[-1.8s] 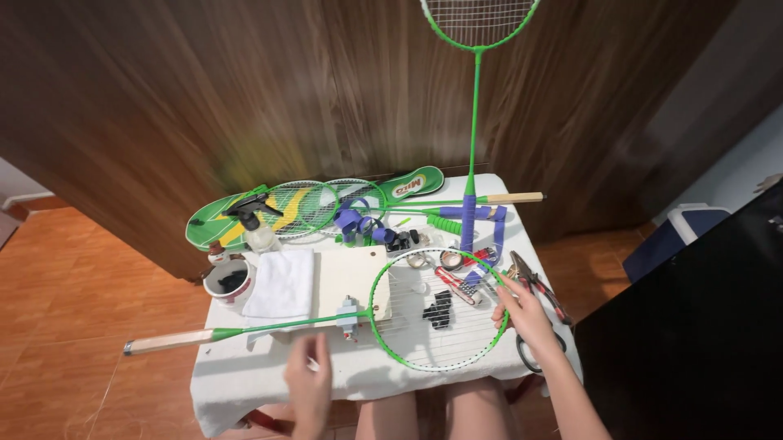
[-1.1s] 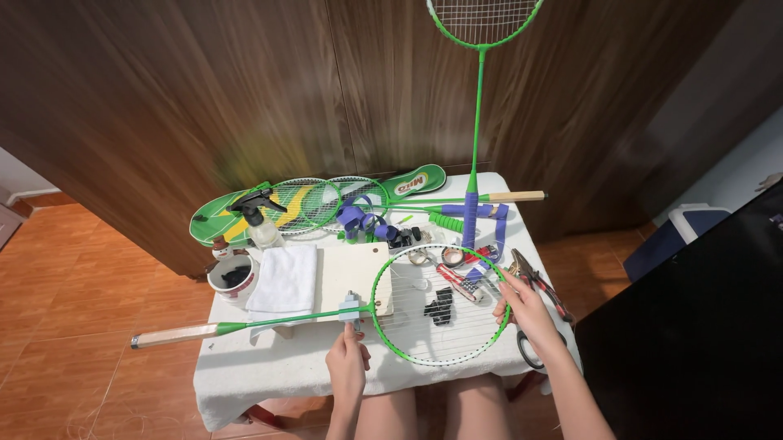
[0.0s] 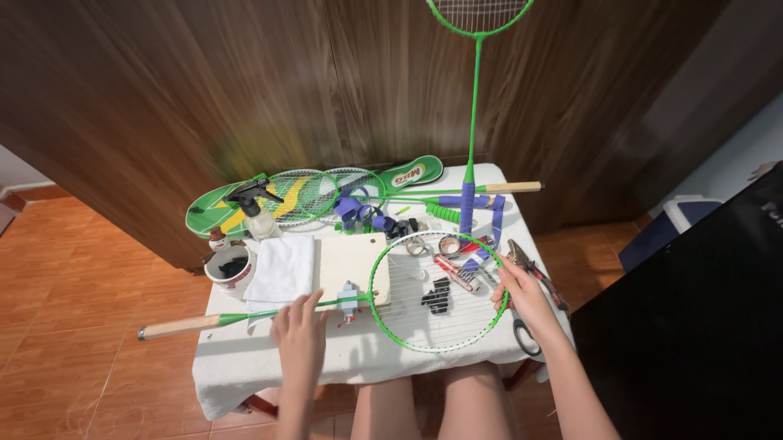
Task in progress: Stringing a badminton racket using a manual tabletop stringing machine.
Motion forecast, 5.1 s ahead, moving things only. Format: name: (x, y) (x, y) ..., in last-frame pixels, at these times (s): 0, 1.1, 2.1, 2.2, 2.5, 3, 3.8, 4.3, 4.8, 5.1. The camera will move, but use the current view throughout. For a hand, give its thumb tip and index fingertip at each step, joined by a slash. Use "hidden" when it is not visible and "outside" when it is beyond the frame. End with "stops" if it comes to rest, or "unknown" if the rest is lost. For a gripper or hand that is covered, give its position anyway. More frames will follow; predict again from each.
left hand: (328, 311)/(313, 301) (328, 305)/(332, 306) stops
right hand: (501, 273)/(496, 257) (350, 349)/(350, 344) (361, 316)/(332, 327) (361, 318)/(331, 328) (366, 324)/(327, 332) (367, 313)/(330, 326) (368, 316)/(334, 325) (371, 322)/(332, 328) (367, 317)/(337, 327) (365, 319)/(337, 329)

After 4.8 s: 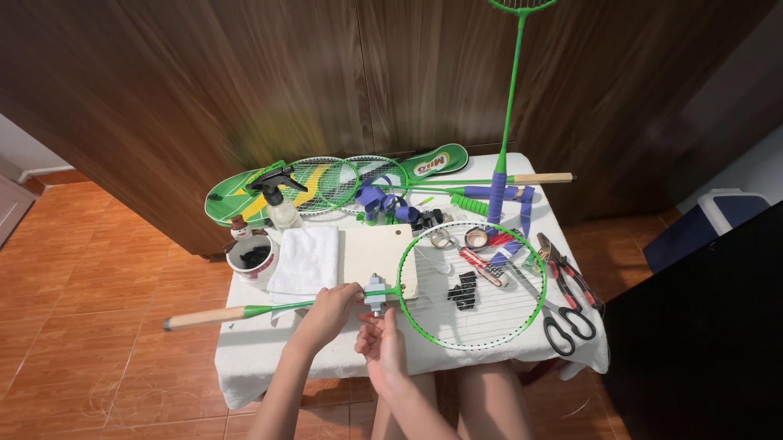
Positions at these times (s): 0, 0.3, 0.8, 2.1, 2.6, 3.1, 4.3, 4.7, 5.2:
left hand: (356, 297)/(358, 297) (355, 298)/(358, 299) (358, 295)/(360, 297) (382, 292)/(358, 315) (381, 291)/(359, 311) (381, 292)/(360, 309) (377, 296)/(352, 282) (387, 315)/(344, 301) (380, 317)/(367, 318)
right hand: (394, 309)/(363, 319) (392, 311)/(363, 321) (400, 321)/(377, 331) (529, 320)/(503, 320) (411, 339)/(392, 340) (394, 311)/(366, 317) (389, 349)/(385, 346) (466, 407)/(459, 407) (533, 347)/(524, 344)

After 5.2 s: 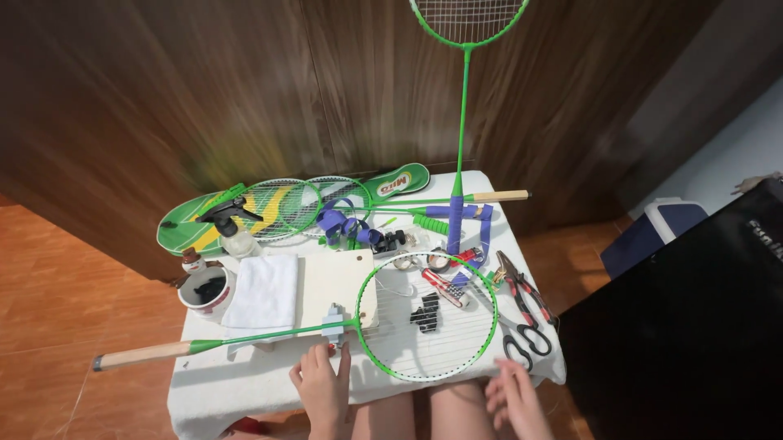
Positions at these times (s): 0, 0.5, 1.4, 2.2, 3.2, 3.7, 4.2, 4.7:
thin white racket string: (398, 284) (398, 284) (402, 268) (395, 266) (413, 259) (385, 260) (408, 268) (386, 260)
left hand: (345, 349)/(332, 351) (346, 347)/(333, 352) (373, 289)/(368, 275) (370, 288)/(365, 281) stops
right hand: (501, 370)/(492, 366) (494, 328)/(492, 312) (412, 269)/(408, 282) (399, 268)/(397, 279) (412, 270)/(419, 268) (385, 266)/(385, 266) (410, 270)/(415, 280) (391, 257)/(390, 264)

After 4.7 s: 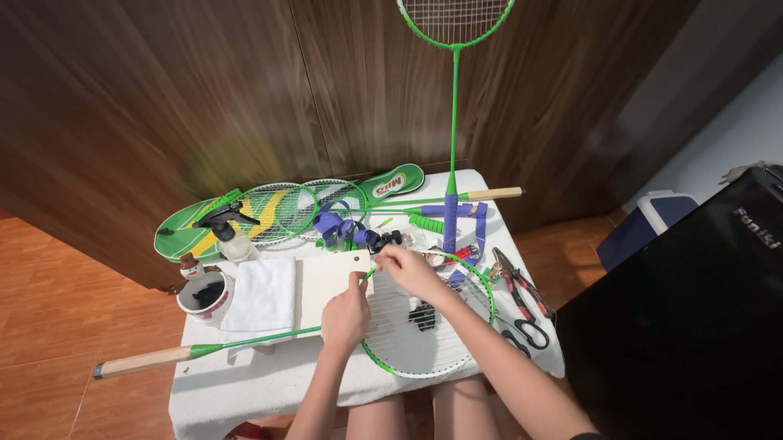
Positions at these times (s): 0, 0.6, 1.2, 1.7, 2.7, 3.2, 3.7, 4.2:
thin white racket string: (379, 258) (432, 246) (487, 205) (516, 209) (479, 355) (452, 355) (446, 348) (438, 338)
left hand: (365, 286)/(362, 280) (365, 286)/(361, 281) (364, 285)/(359, 276) (365, 285)/(358, 286) (411, 363)/(409, 352) (419, 352)/(420, 369) (415, 345)/(421, 363) (409, 339)/(419, 361)
right hand: (383, 255)/(383, 261) (441, 238)/(435, 259) (491, 197)/(487, 209) (507, 207)/(501, 218) (464, 366)/(463, 345) (451, 377)/(450, 360) (451, 373)/(449, 351) (450, 382)/(439, 341)

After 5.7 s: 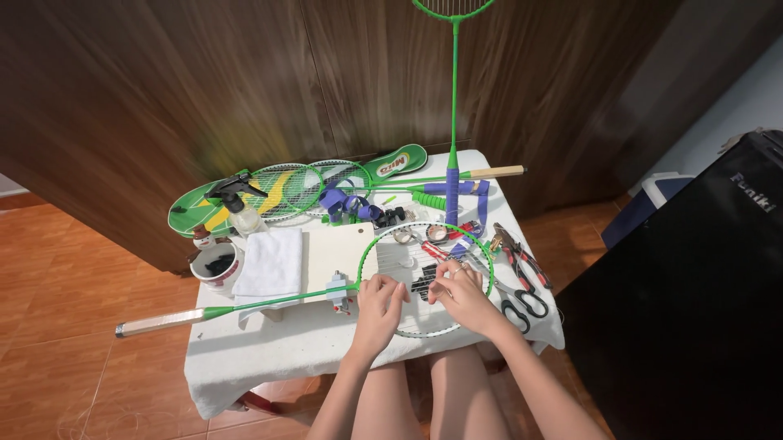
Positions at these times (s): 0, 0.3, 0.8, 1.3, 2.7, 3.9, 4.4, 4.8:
thin white racket string: (429, 291) (428, 290) (430, 289) (427, 292) (433, 276) (439, 269) (414, 271) (434, 265)
left hand: (401, 286)/(408, 304) (404, 287)/(407, 307) (391, 281)/(406, 307) (398, 286)/(403, 305) (386, 272)/(405, 299) (377, 262)/(399, 293) (382, 265)/(402, 286) (390, 265)/(398, 296)
right hand: (432, 292)/(435, 303) (435, 289)/(433, 300) (434, 283)/(430, 295) (427, 291)/(430, 302) (442, 261)/(440, 275) (448, 256)/(439, 271) (419, 276)/(423, 286) (436, 262)/(438, 276)

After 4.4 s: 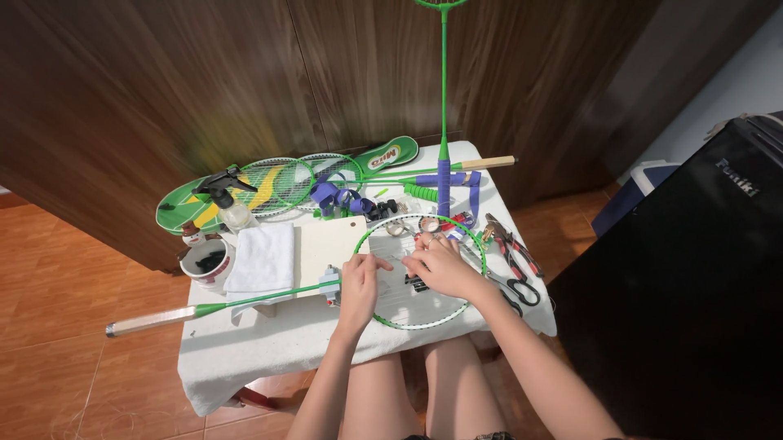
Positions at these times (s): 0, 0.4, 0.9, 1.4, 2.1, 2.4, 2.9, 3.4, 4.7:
thin white racket string: (404, 262) (423, 255) (433, 248) (400, 256) (437, 242) (411, 255) (398, 254) (441, 237) (392, 249)
left hand: (371, 256)/(392, 276) (379, 256)/(388, 287) (365, 250)/(387, 281) (361, 250)/(390, 266) (364, 248)/(376, 257) (366, 247)/(377, 258) (379, 253)/(391, 268) (362, 239)/(376, 253) (354, 233)/(372, 253)
right hand: (409, 267)/(412, 276) (425, 252)/(427, 266) (441, 238)/(437, 254) (401, 257)/(409, 274) (445, 230)/(443, 245) (420, 252)/(413, 265) (401, 252)/(406, 268) (448, 238)/(445, 241) (395, 250)/(398, 259)

